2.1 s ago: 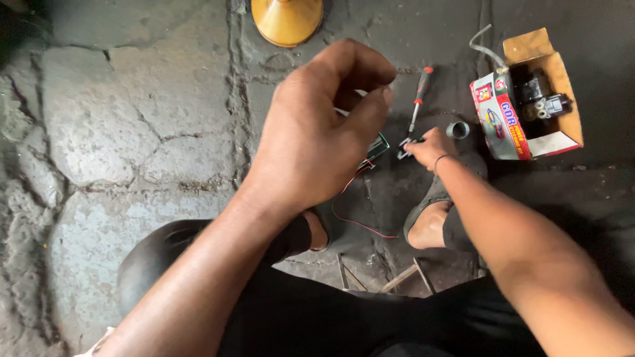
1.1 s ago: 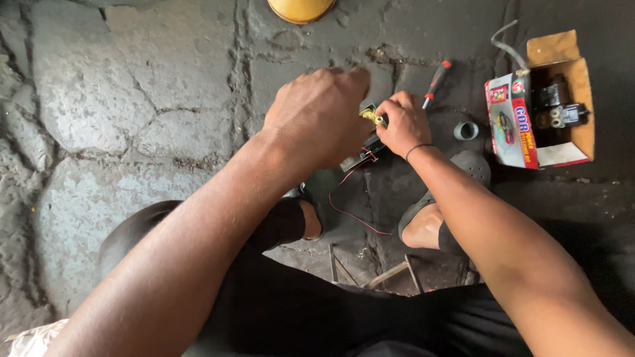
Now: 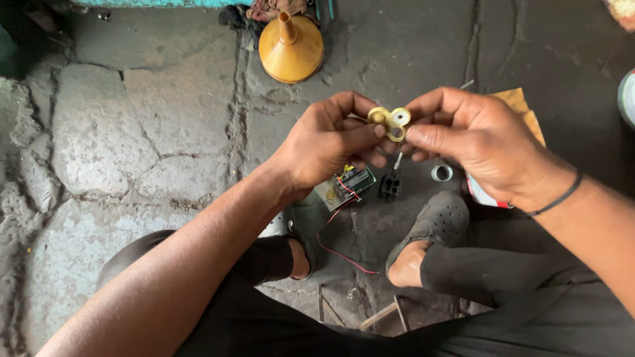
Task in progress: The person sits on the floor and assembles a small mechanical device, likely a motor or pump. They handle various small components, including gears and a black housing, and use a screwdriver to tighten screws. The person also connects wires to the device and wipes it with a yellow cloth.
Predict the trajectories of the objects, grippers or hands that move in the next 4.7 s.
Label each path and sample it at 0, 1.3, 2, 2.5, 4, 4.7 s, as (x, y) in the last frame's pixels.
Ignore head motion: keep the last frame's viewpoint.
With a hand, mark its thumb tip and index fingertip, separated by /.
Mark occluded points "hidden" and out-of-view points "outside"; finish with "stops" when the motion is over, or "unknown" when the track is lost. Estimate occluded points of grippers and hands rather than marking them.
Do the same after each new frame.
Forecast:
yellowish three-lobed diaphragm: (390, 122) (392, 135) (394, 121) (419, 102) (408, 182) (408, 182)
left hand: (381, 127)/(381, 120) (385, 137)/(386, 125) (383, 134)/(382, 124) (407, 123)/(405, 112) (348, 72)/(346, 87) (363, 64)/(362, 83)
right hand: (418, 131)/(403, 119) (422, 123)/(403, 118) (422, 116)/(408, 111) (418, 130)/(427, 122) (337, 174)/(344, 177) (326, 174)/(338, 179)

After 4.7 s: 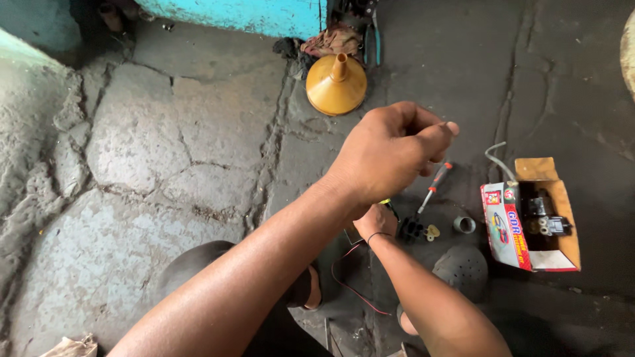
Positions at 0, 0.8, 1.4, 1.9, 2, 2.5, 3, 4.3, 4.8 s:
round black plastic cap: hidden (398, 201) (481, 178) (484, 180) (485, 181) (483, 177) (488, 177) (480, 178) (462, 185)
left hand: (454, 128)/(441, 141) (436, 146)/(422, 140) (457, 192)/(464, 167) (461, 194)/(467, 166) (458, 194)/(463, 167) (454, 187)/(453, 168) (462, 172)/(461, 167) (468, 166)/(467, 170) (449, 157)/(437, 162)
right hand: (353, 205)/(363, 212) (395, 209)/(394, 204) (501, 174)/(474, 203) (504, 175)/(469, 201) (505, 174)/(471, 202) (483, 191)/(503, 158) (487, 189)/(501, 173) (495, 169)/(471, 158) (467, 181)/(466, 176)

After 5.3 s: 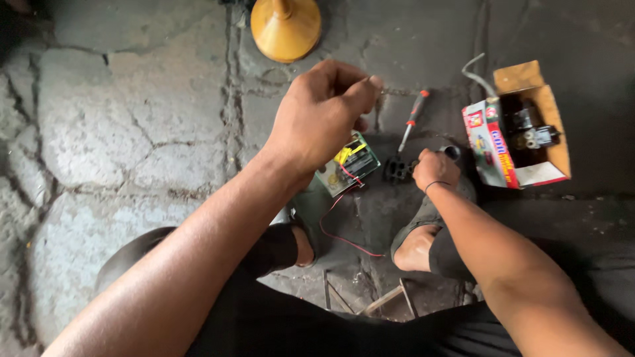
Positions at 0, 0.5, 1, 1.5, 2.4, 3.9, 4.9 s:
round black plastic cap: (422, 141) (418, 157) stops
small black rubber piece: hidden hidden (360, 152) (363, 132) (416, 115) hidden hidden
left hand: (376, 81)/(368, 90) (373, 75)/(365, 84) (376, 77)/(363, 86) (366, 85)/(356, 81) (405, 127)/(403, 114) (334, 165)/(346, 142) (331, 160)/(337, 143)
right hand: (418, 165)/(422, 158) (348, 160)/(357, 152) (354, 155)/(360, 147) (361, 137)/(367, 126) (430, 127)/(429, 111) (420, 165)/(425, 167) (356, 173)/(370, 169)

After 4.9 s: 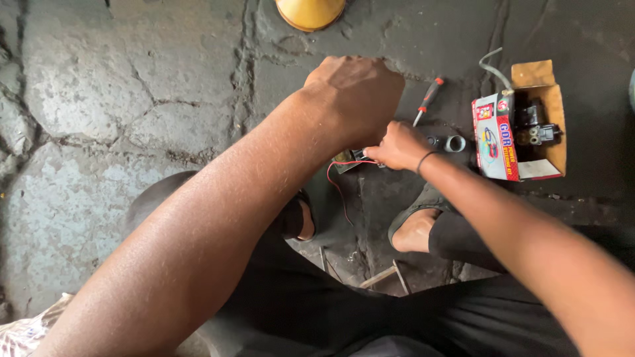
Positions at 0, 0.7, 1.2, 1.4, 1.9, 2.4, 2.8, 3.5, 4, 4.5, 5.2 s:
small switch with red wires: (346, 163) (523, 111) (568, 27) (585, 26) (436, 79) (344, 14) (364, 50) (391, 91) stops
black and silver cylindrical motor housing: (376, 142) (376, 142) (376, 142) (376, 142) (376, 142) (376, 142) (376, 142) (379, 133) (381, 126) (387, 127) (391, 139)
left hand: (364, 125)/(371, 110) (431, 128)/(430, 96) (438, 105)/(416, 109) (431, 112)/(408, 119) (357, 99)/(367, 83) (350, 105)/(347, 103) (357, 101)/(358, 94) (361, 106)/(361, 95) (361, 115)/(362, 95) (363, 120)/(362, 91) (369, 124)/(363, 91)
right hand: (368, 153)/(382, 150) (457, 104)/(446, 108) (472, 96)/(457, 86) (477, 94)/(464, 85) (443, 92)/(433, 89) (383, 46)/(375, 42) (397, 100)/(408, 94) (357, 146)/(373, 132) (363, 140)/(385, 117) (394, 111)/(386, 124) (404, 122)/(383, 136)

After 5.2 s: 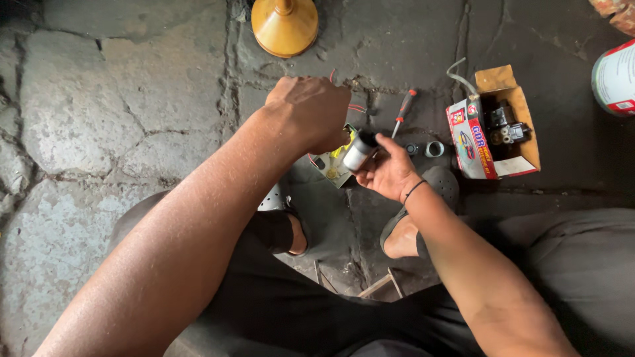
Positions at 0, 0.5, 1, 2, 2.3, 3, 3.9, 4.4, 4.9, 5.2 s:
black and silver cylindrical motor housing: (360, 152) (359, 154) (360, 157) (363, 148) (360, 148) (372, 140) (384, 169) (377, 158) (376, 154) (381, 167)
left hand: (341, 139)/(334, 110) (343, 139)/(333, 115) (341, 140)/(332, 119) (343, 139)/(334, 115) (343, 141)/(334, 115) (346, 142)/(333, 119) stops
right hand: (380, 136)/(363, 150) (374, 151)/(367, 144) (376, 155)/(363, 138) (379, 145)/(369, 131) (377, 144)/(369, 130) (367, 154)/(383, 122) (396, 163)/(394, 164) (393, 158)/(389, 144) (395, 146)/(382, 155) (396, 153)/(386, 166)

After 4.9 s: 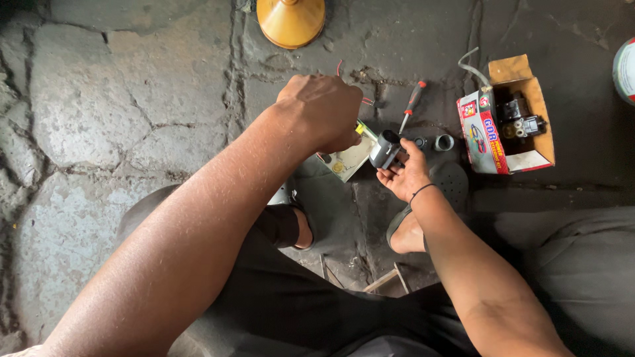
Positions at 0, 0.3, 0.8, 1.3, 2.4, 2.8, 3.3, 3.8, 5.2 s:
black and silver cylindrical motor housing: (385, 150) (389, 163) (384, 182) (376, 145) (403, 157) stops
small yellow packet: hidden hidden hidden hidden (414, 142) (394, 150) (371, 153) (365, 157) hidden
left hand: (353, 142)/(343, 114) (351, 142)/(341, 117) (347, 146)/(335, 127) (340, 137)/(337, 120) (348, 146)/(338, 119) (350, 147)/(337, 118) (348, 145)/(335, 119) (325, 123)/(333, 105) (326, 121)/(331, 102)
right hand: (404, 140)/(390, 149) (405, 147)/(394, 160) (397, 169)/(385, 178) (373, 155)/(384, 145) (417, 141)/(422, 137) (397, 143)/(400, 141) (375, 147)/(377, 143) (366, 135)/(369, 133) (354, 148)/(355, 144)

